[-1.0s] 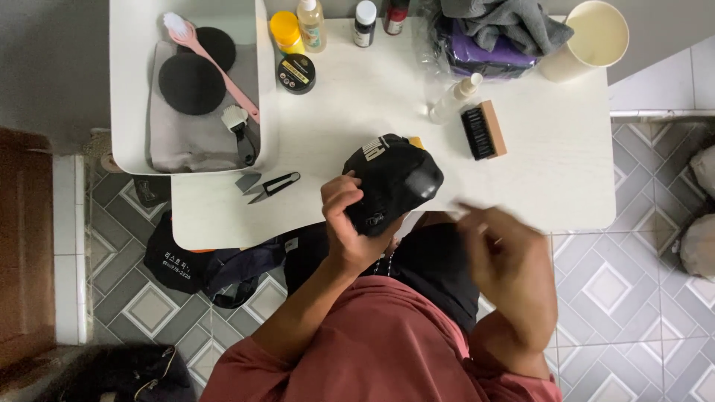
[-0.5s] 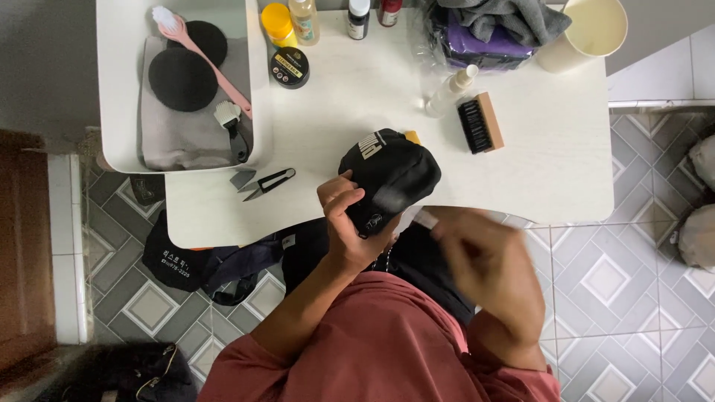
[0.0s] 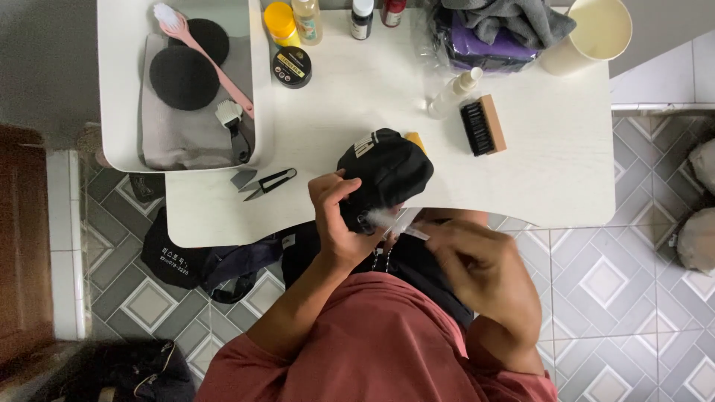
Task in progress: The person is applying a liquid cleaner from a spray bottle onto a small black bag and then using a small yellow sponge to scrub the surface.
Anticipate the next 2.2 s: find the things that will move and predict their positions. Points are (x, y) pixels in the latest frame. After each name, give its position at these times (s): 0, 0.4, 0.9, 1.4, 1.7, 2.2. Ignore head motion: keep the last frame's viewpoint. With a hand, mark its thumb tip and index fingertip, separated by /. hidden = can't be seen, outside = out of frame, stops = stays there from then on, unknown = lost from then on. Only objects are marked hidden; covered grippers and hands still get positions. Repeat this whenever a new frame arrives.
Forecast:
small black bag: (383, 176) (378, 176) (372, 176) (362, 182) (353, 184) (347, 186)
small white toothbrush: (404, 227) (442, 178) (416, 193) (414, 183) (396, 185) (389, 197)
left hand: (394, 207)/(357, 182) (393, 196)/(354, 171) (386, 195)/(349, 167) (375, 208)/(334, 171) (360, 216)/(315, 182) (349, 220)/(304, 187)
right hand: (429, 242)/(415, 245) (465, 205)/(451, 196) (431, 214)/(422, 218) (429, 204)/(423, 193) (410, 203)/(402, 195) (400, 208)/(393, 206)

